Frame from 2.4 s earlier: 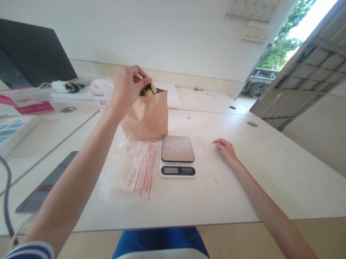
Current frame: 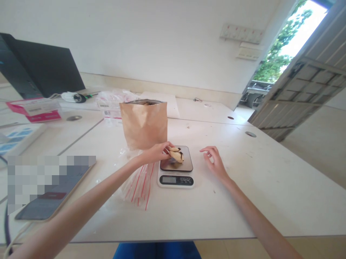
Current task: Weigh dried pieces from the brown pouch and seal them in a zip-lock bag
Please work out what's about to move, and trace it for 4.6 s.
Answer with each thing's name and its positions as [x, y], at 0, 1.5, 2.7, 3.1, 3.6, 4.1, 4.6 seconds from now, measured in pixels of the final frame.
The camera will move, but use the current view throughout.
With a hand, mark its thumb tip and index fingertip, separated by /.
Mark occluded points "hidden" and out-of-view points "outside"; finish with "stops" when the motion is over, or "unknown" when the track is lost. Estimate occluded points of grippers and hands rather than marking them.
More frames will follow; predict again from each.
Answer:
pale dried slice with dark edge: [177, 156] [180, 159] [180, 159] [185, 157] stops
left hand: [171, 156]/[175, 150] [143, 102]/[147, 107] [165, 152]/[165, 147] [169, 153]/[164, 150] [148, 156]/[148, 154] [147, 158]/[149, 161] [147, 159]/[150, 152]
right hand: [203, 155]/[200, 152] [191, 155]/[187, 150] [182, 163]/[180, 155] [187, 160]/[186, 151] [196, 152]/[193, 148] [197, 150]/[192, 152] [198, 149]/[193, 150]

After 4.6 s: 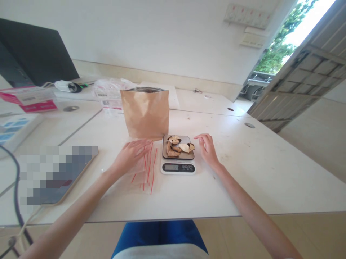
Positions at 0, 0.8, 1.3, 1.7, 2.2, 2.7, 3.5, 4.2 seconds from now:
clear zip-lock bag with red strip: [135, 160] [152, 133] [149, 139] [149, 138] [150, 141] [152, 141] [155, 143] [157, 143]
pale dried slice with dark edge: [187, 147] [187, 147] [187, 148] [199, 118] [174, 133] [153, 145] [155, 148] hidden
bunch of brown dried slices: [172, 150] [172, 150] [172, 150] [172, 150] [173, 149] [176, 151] [178, 131] [154, 142]
left hand: [149, 148]/[152, 142] [137, 121]/[147, 123] [133, 137]/[138, 130] [135, 136]/[140, 130] [133, 134]/[141, 131] [131, 135]/[140, 133] [137, 137]/[147, 130] [136, 136]/[146, 128]
right hand: [200, 138]/[194, 140] [194, 135]/[188, 133] [188, 154]/[189, 144] [192, 123]/[197, 113] [172, 154]/[169, 141] [176, 156]/[175, 154] [185, 125]/[184, 127] [179, 137]/[179, 136]

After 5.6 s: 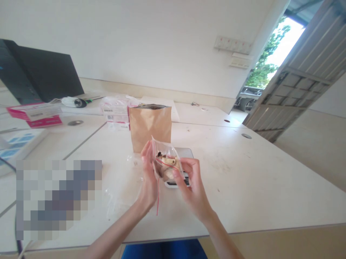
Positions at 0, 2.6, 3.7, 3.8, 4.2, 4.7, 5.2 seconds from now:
clear zip-lock bag with red strip: [167, 163] [173, 183] [169, 192] stops
bunch of brown dried slices: [164, 171] [169, 194] [171, 201] [170, 201] [171, 201] [169, 200] [168, 202]
right hand: [175, 171]/[178, 162] [200, 170]/[187, 173] [196, 174]/[188, 178] [196, 173]/[188, 178] [197, 173]/[190, 179] [191, 176]/[191, 178] [186, 178]/[184, 177]

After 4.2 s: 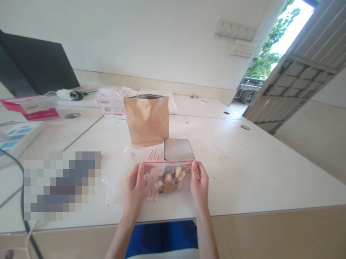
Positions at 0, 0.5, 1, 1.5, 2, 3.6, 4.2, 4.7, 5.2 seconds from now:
left hand: [145, 163]/[151, 169] [150, 166]/[148, 172] [153, 167]/[154, 167] [155, 168]/[153, 169] [157, 170]/[160, 174] unknown
right hand: [194, 161]/[187, 167] [188, 164]/[188, 166] [183, 166]/[181, 165] [182, 166]/[181, 167] [183, 166]/[178, 165] [169, 172]/[168, 173] [168, 175]/[167, 171] [167, 174]/[165, 175] [167, 170]/[165, 165]

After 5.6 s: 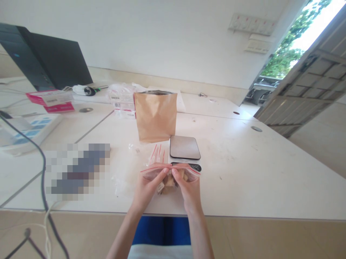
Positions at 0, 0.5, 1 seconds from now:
left hand: [168, 168]/[171, 168] [168, 167]/[169, 177] [166, 168]/[167, 170]

